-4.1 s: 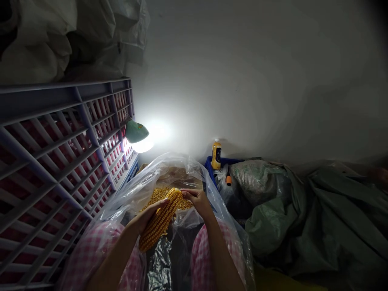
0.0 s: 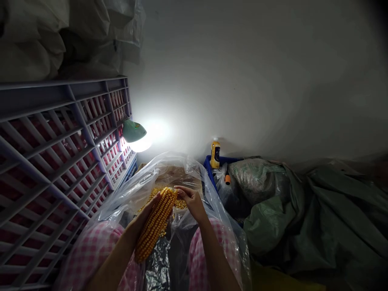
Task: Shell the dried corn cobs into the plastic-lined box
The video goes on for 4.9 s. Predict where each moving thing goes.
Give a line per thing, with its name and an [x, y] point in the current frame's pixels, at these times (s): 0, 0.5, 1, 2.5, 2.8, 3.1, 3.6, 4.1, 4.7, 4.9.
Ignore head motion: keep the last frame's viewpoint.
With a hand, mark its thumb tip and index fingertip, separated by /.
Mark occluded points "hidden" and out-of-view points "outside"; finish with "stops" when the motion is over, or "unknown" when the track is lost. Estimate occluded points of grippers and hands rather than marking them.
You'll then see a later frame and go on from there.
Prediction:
dried yellow corn cob: [156, 224] [153, 228] [153, 230] hidden hidden hidden [154, 227] [165, 228] [165, 225] [163, 227]

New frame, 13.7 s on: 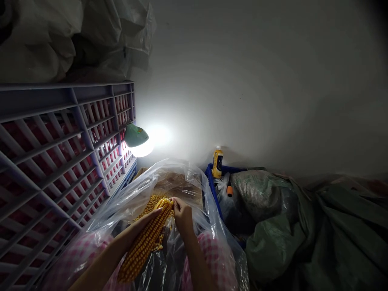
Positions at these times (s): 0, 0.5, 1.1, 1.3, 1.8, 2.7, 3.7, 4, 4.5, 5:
dried yellow corn cob: [147, 239] [148, 239] [149, 238] [147, 238] [146, 237] [148, 237] [149, 234] [149, 228] stops
right hand: [174, 200]/[167, 200] [171, 205]/[167, 200] [174, 200]/[170, 197] [169, 206]/[167, 200] [171, 204]/[165, 200] [169, 207]/[164, 200] [172, 203]/[167, 199] [170, 203]/[168, 200] stops

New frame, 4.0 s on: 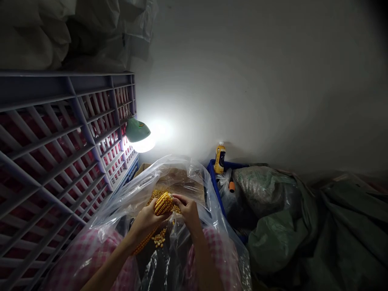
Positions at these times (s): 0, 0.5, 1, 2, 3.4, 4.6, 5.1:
dried yellow corn cob: [153, 223] [153, 223] [154, 223] [155, 219] [156, 214] [151, 218] [151, 217]

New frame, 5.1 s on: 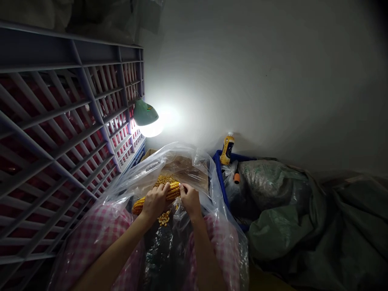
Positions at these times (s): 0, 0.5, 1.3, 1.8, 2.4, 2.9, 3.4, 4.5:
dried yellow corn cob: [157, 199] [160, 197] [173, 179] [156, 181] [154, 181] [153, 181] [154, 180] [158, 182]
left hand: [171, 197]/[169, 189] [174, 197]/[169, 188] [161, 176]/[170, 190] [156, 178]/[161, 174] [156, 177]/[160, 175] [158, 178]/[158, 176] [159, 177]/[158, 176] [164, 179]/[160, 177]
right hand: [181, 185]/[177, 186] [188, 182]/[181, 185] [178, 188]/[185, 178] [178, 189]/[175, 177] [174, 191]/[171, 182] [176, 188]/[173, 183] [178, 188]/[175, 183] [174, 192]/[173, 191]

